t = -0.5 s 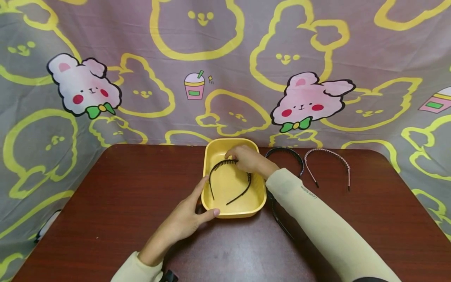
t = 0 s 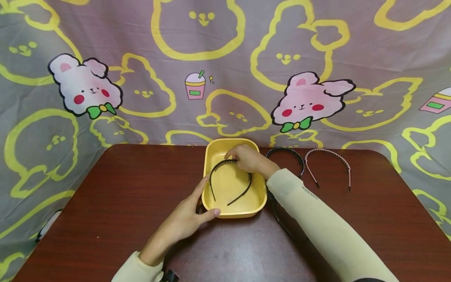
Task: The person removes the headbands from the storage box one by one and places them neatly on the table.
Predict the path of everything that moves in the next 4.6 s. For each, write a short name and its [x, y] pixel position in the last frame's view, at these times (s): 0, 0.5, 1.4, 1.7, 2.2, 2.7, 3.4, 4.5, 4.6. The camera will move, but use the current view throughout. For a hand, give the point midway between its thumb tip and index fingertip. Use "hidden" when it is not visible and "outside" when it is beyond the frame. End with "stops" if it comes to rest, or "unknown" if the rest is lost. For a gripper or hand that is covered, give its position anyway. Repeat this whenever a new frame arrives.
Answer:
black toothed headband: [228, 161] [228, 161] [227, 158] [228, 156] [228, 153] [232, 149] [242, 144] [273, 149] [278, 150]
right hand: [232, 160] [231, 159] [230, 157] [230, 155] [230, 152] [235, 148] [244, 143] [276, 148] [279, 150]

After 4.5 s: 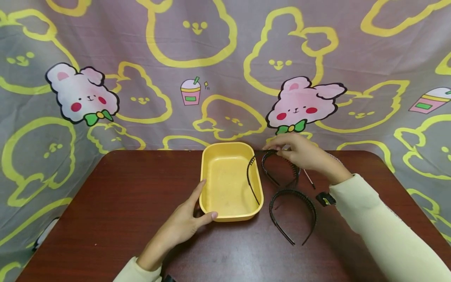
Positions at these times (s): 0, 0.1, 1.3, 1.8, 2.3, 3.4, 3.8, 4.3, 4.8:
black toothed headband: [268, 151] [273, 153] [305, 171] [322, 181] [332, 186] [340, 192] stops
right hand: [271, 151] [273, 152] [306, 169] [322, 179] [331, 184] [338, 191] stops

